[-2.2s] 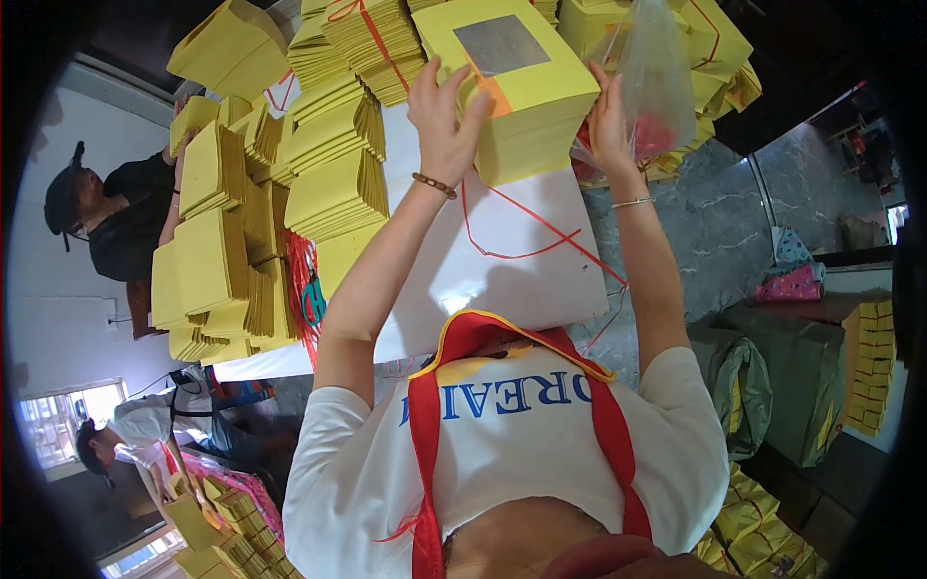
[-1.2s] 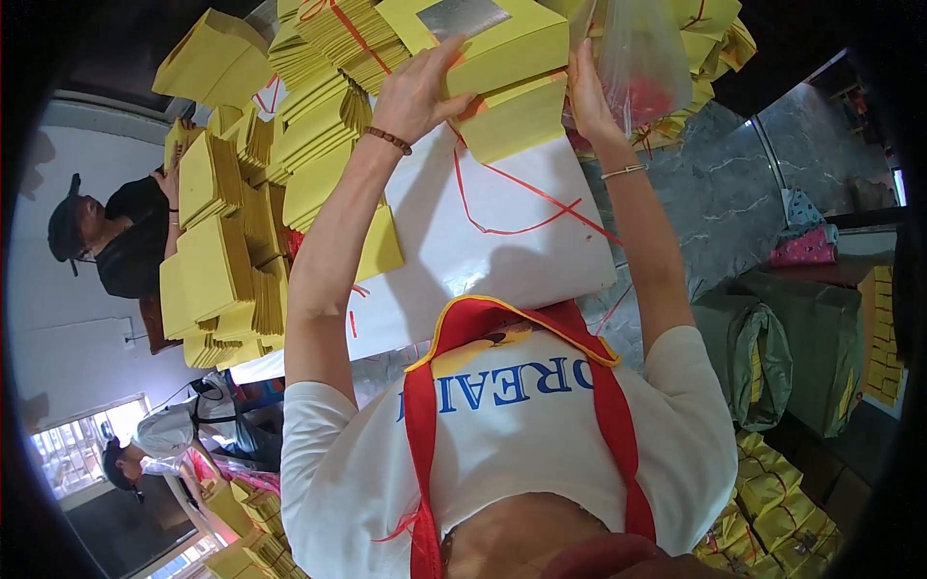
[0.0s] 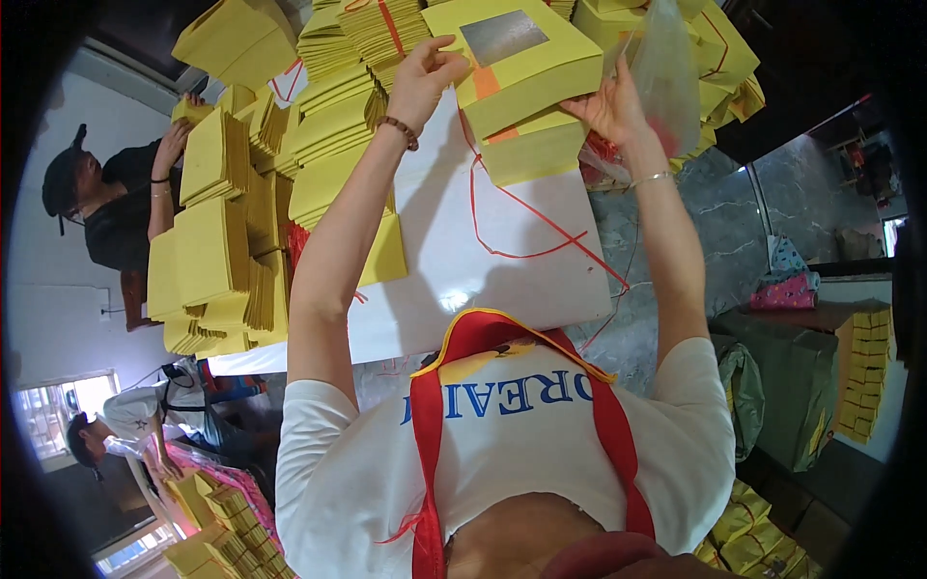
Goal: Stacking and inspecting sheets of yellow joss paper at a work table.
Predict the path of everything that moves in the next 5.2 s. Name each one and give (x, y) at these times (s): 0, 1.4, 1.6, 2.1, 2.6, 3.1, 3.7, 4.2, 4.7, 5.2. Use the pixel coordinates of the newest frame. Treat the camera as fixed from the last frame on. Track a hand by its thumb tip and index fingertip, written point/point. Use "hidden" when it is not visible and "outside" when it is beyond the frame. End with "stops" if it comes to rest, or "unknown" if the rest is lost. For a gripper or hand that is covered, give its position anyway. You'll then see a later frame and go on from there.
thick stack of yellow joss paper with silver foil: (507, 46) (462, 249) (487, 265) (478, 256) (481, 262) (488, 255) (484, 256) (475, 251) (473, 258) (472, 258)
left hand: (462, 64)/(454, 43) (393, 239)/(381, 217) (436, 248)/(423, 235) (425, 238)/(419, 225) (429, 243)/(416, 231) (390, 278)/(379, 245) (403, 274)/(388, 245) (426, 293)/(416, 265) (432, 302)/(422, 273) (434, 313)/(423, 288)
right hand: (624, 53)/(566, 60) (509, 275)/(512, 218) (522, 289)/(522, 257) (511, 255)/(499, 255) (510, 262)/(510, 258) (520, 256)/(516, 251) (518, 256)/(515, 251) (507, 249)/(504, 245) (508, 250)/(504, 249) (518, 278)/(517, 255)

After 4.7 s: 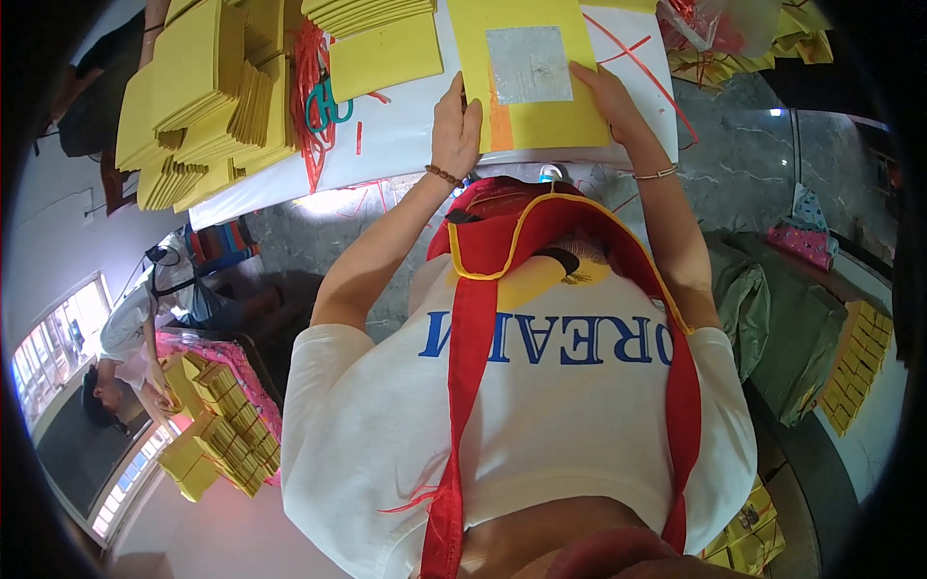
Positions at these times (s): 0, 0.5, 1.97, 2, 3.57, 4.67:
left hand: (476, 104)/(465, 72) (479, 115)/(468, 83) (481, 103)/(490, 94) (479, 108)/(486, 93) (488, 104)/(486, 97) (497, 69)/(474, 24)
right hand: (572, 64)/(562, 67) (592, 86)/(591, 63) (578, 115)/(573, 96) (580, 115)/(573, 96) (580, 109)/(578, 88) (575, 86)/(576, 68)

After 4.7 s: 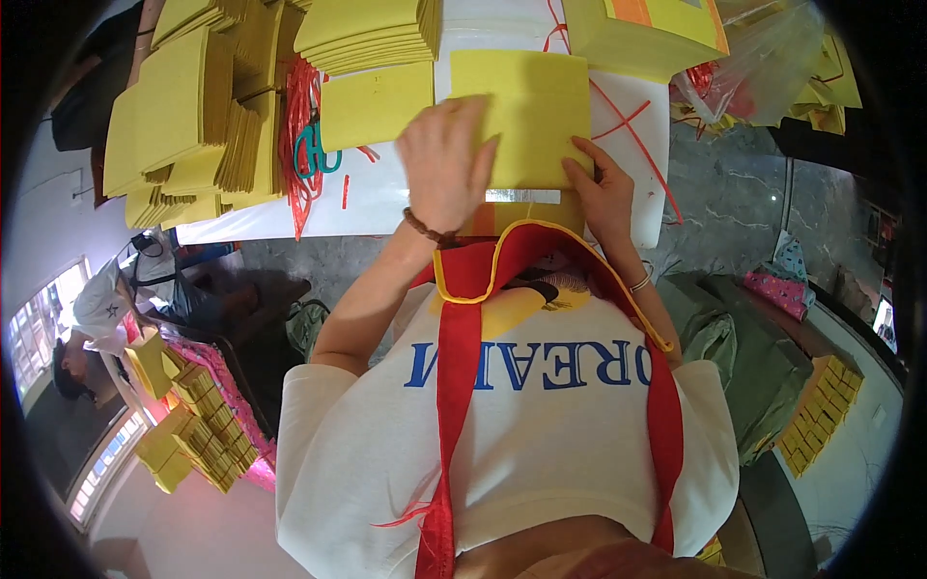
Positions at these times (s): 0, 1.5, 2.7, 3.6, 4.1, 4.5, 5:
thin bunch of yellow joss paper sheets: (519, 142) (476, 137) (378, 104) stops
left hand: (491, 146)/(475, 97) (497, 150)/(514, 116) (412, 136)/(393, 91) (484, 215)/(488, 196) (479, 184)/(480, 183) stops
right hand: (568, 164)/(574, 142) (655, 172)/(631, 137) (586, 184)/(590, 162) (592, 181)/(564, 175) (561, 198)/(565, 167) (561, 194)/(562, 166) (577, 212)/(571, 174)

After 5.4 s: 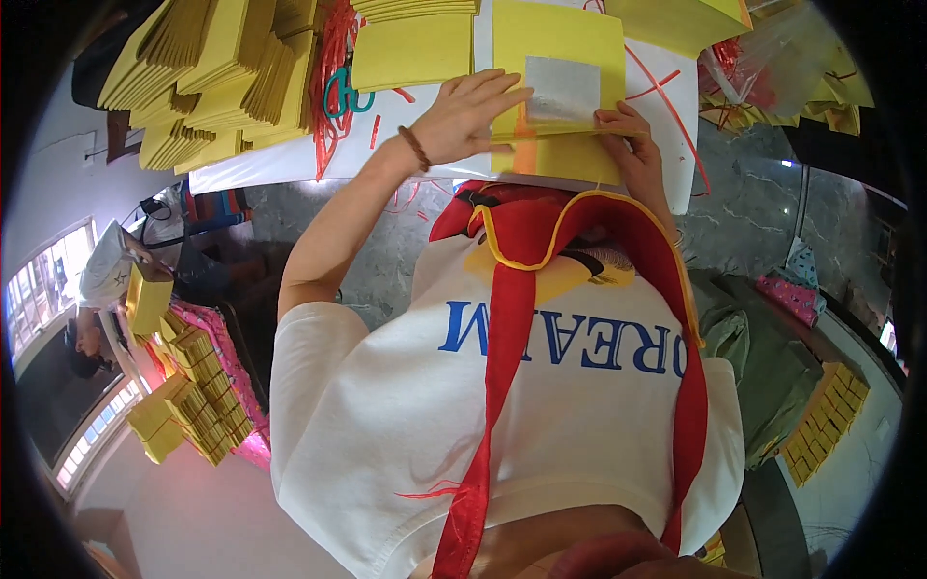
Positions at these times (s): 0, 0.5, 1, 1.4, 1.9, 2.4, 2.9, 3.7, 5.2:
thin bunch of yellow joss paper sheets: (562, 90) (553, 104) (551, 89) (552, 85) (550, 88) (556, 87) (549, 75) (409, 49) (406, 55)
left hand: (503, 133)/(530, 93) (495, 154)/(509, 137) (502, 98)/(498, 103) (504, 89)/(497, 89) (578, 127)/(578, 77) (554, 111)/(563, 66) (545, 102)/(561, 77) (413, 75)/(424, 45) (408, 88)/(421, 54)
right hand: (601, 142)/(604, 125) (599, 177)/(597, 155) (599, 115)/(605, 94) (595, 108)/(603, 89) (594, 111)/(603, 93) (567, 134)/(577, 96) (625, 90)/(630, 64) (621, 124)/(623, 106) (592, 138)/(593, 112)

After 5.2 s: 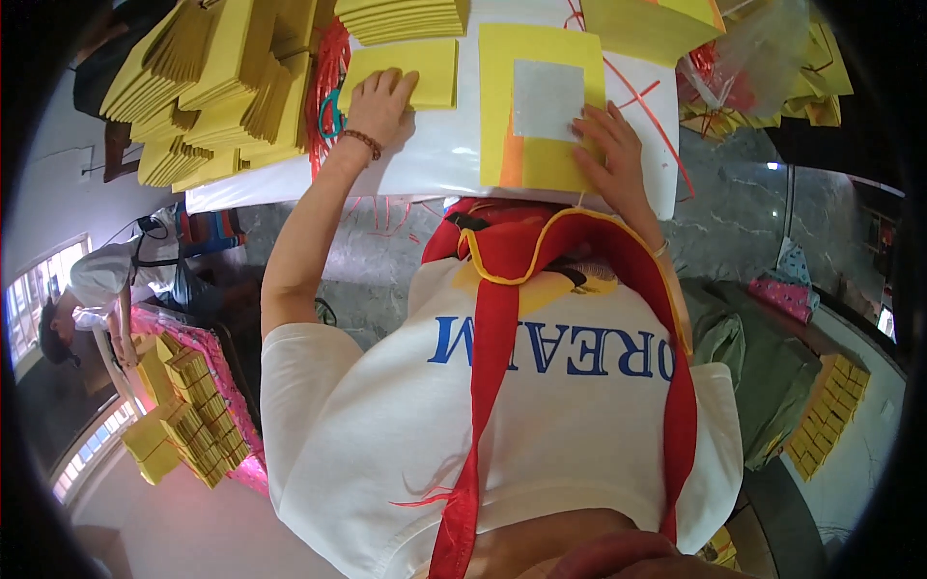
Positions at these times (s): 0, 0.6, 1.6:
left hand: (401, 107)/(414, 74) (507, 185)/(518, 150) (499, 152)/(501, 156)
right hand: (579, 151)/(579, 125) (574, 153)/(572, 129) (619, 131)/(577, 133)

